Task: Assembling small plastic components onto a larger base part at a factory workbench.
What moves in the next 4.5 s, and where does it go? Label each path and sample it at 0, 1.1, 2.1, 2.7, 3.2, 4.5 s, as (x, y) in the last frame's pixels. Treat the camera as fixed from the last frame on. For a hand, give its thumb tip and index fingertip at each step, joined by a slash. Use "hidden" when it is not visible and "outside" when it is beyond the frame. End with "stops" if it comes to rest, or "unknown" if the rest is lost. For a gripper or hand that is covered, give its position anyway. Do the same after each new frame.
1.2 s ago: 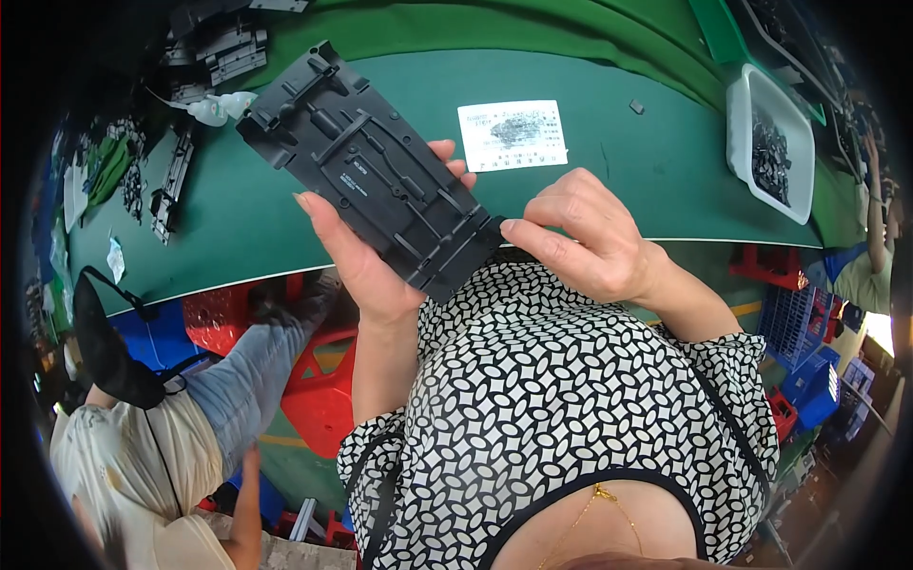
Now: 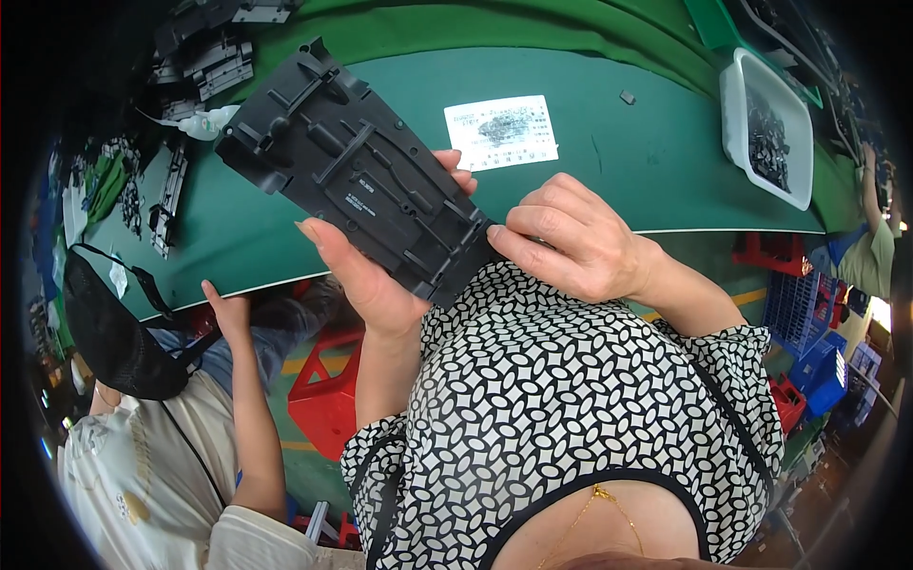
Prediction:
black plastic toy car chassis: (359, 177) (355, 192) (342, 169) (345, 172) hidden (348, 169)
small black plastic piece: (628, 97) (628, 97) hidden (578, 110) (539, 124) (539, 125)
left hand: (278, 240)/(390, 137) (284, 252)/(364, 136) (280, 201)/(339, 132) (284, 200)/(339, 134) unknown
right hand: (517, 248)/(501, 231) (522, 230)/(519, 240) (632, 104)/(629, 92) (590, 114)/(584, 105) (550, 129)/(545, 126) (548, 124)/(566, 128)

